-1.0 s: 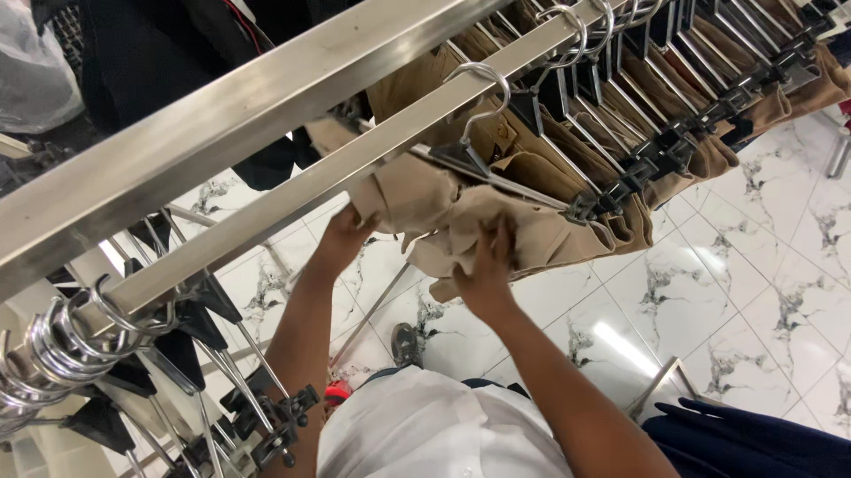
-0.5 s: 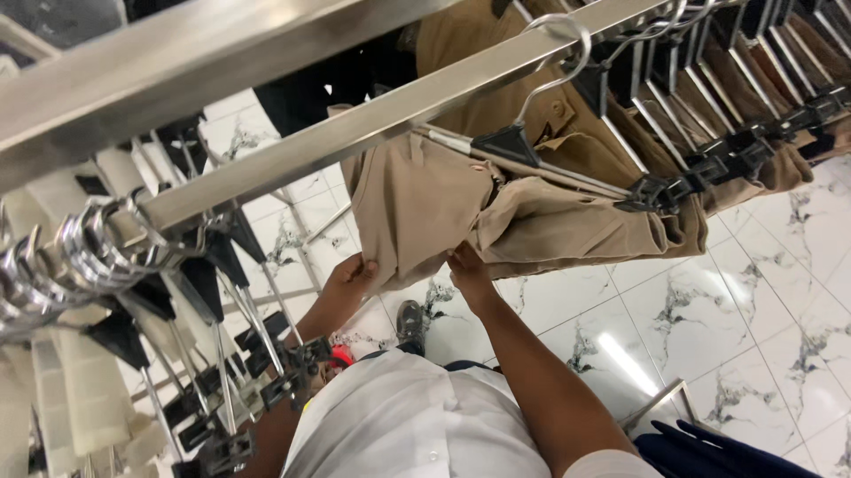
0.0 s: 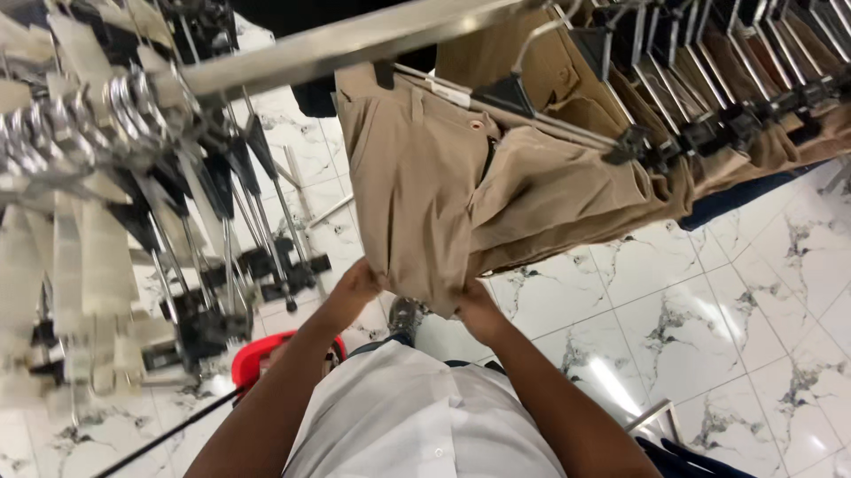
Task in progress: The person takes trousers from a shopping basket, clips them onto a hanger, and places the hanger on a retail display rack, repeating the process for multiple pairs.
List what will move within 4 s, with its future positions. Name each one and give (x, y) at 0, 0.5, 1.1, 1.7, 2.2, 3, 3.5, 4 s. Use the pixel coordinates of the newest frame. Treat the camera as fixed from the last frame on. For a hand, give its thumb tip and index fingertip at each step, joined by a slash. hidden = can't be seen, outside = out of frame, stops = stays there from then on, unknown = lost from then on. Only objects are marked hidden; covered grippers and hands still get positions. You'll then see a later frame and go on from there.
beige trousers: (445, 186) (452, 214) (447, 256) (441, 279) (452, 295) (434, 237) (431, 256) (401, 252)
left hand: (387, 278)/(389, 258) (419, 345)/(419, 336) (429, 426)/(435, 424) (419, 463)/(426, 452) outside outside outside outside
right hand: (441, 279)/(436, 276) (487, 346)/(477, 343) (476, 440)/(470, 433) (483, 470)/(474, 455) outside outside/(459, 474) (401, 314)/(385, 273) (391, 215)/(403, 169)

